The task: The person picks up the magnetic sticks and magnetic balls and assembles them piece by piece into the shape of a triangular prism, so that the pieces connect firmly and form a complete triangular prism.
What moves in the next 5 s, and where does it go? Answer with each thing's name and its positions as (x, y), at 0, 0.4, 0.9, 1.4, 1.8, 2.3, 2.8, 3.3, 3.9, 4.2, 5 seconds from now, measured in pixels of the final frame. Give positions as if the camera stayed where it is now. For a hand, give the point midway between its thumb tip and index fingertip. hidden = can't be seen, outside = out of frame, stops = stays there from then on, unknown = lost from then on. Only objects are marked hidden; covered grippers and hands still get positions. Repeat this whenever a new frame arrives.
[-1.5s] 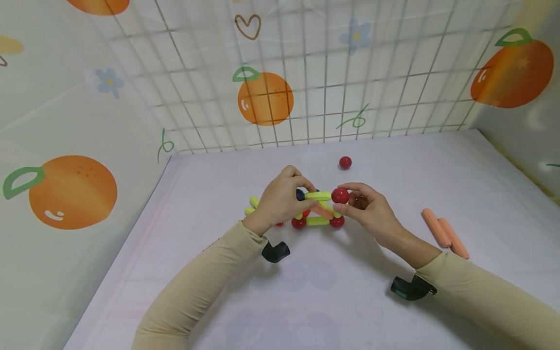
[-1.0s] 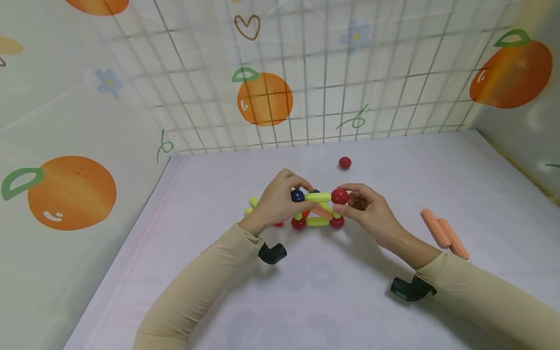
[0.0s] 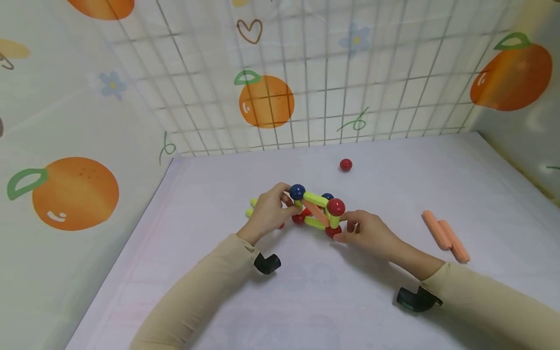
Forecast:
magnetic stick-and-ball structure: (316, 211) (316, 215) (316, 215) (319, 212) (318, 200) stops
short yellow-green magnetic stick: (249, 213) (249, 213) (249, 213) (249, 213) (254, 227) (253, 228) (256, 228) (249, 227) (250, 228) (259, 223) (314, 211)
short red magnetic stick: (281, 227) (281, 227) (281, 227) (281, 227) (264, 229) (264, 230) (269, 226) (276, 227) stops
left hand: (296, 202) (292, 183) (268, 221) (260, 223) (262, 229) (262, 232) (261, 230) (245, 232) (246, 231) (256, 227) (312, 219)
right hand: (332, 230) (317, 239) (335, 224) (336, 222) (333, 220) (329, 214) (332, 214) (336, 215) (337, 216) (338, 215) (345, 217)

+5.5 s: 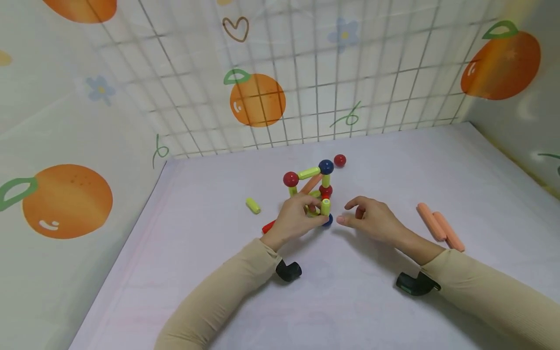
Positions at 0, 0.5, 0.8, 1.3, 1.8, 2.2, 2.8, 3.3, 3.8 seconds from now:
red magnetic ball: (339, 160) (339, 160) (339, 160) (339, 160) (339, 160) (339, 160) (339, 160) (336, 161) (328, 162)
left hand: (324, 214) (316, 215) (292, 203) (290, 211) (294, 219) stops
right hand: (340, 214) (329, 218) (324, 218) (327, 215) (332, 213) (337, 190) (341, 163) (338, 165) (329, 166)

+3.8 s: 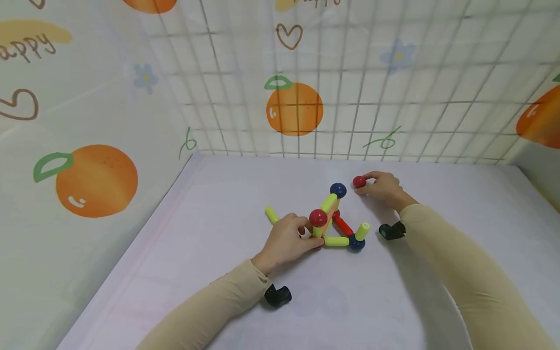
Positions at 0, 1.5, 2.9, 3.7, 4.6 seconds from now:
red magnetic ball: (359, 182) (372, 215) stops
long peach magnetic stick: (511, 299) (511, 299) (511, 299) (511, 299) (497, 286)
right hand: (358, 185) (366, 220) (363, 224) (405, 226) (488, 290)

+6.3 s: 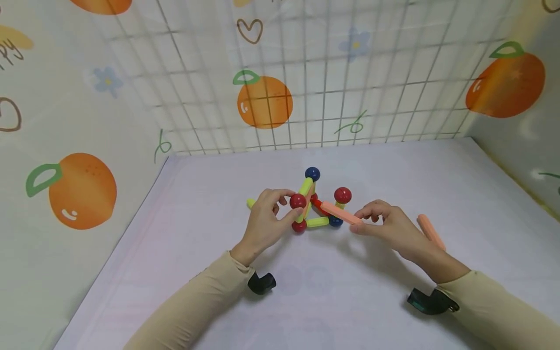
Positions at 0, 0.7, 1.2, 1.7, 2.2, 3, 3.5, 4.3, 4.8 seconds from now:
long peach magnetic stick: (341, 214) (322, 216) (321, 214) (321, 215) (319, 213) (319, 212) stops
left hand: (296, 203) (296, 203) (296, 203) (296, 204) (296, 204) (296, 204) (297, 204) (294, 197) (282, 219)
right hand: (349, 224) (331, 225) (330, 225) (334, 226) (333, 218) stops

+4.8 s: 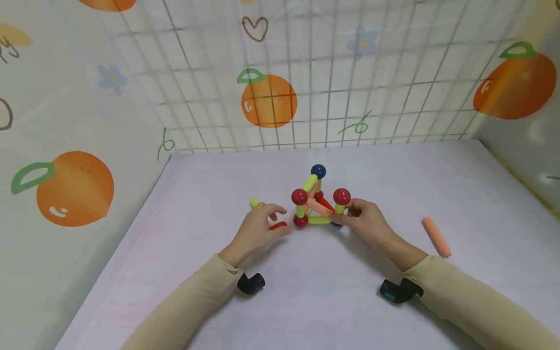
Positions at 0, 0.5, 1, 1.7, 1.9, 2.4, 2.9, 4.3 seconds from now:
short red magnetic stick: (277, 227) (276, 229) (275, 228) (293, 193) (310, 192) (321, 196) stops
left hand: (286, 219) (272, 232) (271, 232) (289, 198) (304, 197) (315, 200) (316, 199) (308, 194)
right hand: (336, 218) (335, 219) (339, 197) stops

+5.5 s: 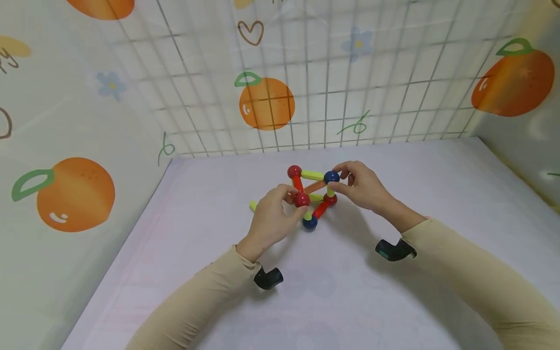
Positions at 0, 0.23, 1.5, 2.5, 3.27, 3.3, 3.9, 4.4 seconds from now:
short yellow-green magnetic stick: (307, 214) (297, 208) hidden hidden (310, 206) (310, 206) (293, 203) (295, 205)
red magnetic ball: (302, 199) (292, 193) (299, 193) (303, 193) (308, 193) (308, 193) (291, 189) (291, 189)
left hand: (300, 201) (291, 194) (303, 195) (305, 196) (310, 207) (310, 208) (292, 212) (292, 188)
right hand: (329, 180) (330, 188) (334, 185) (333, 186) (335, 187) (335, 187) (331, 209) (326, 193)

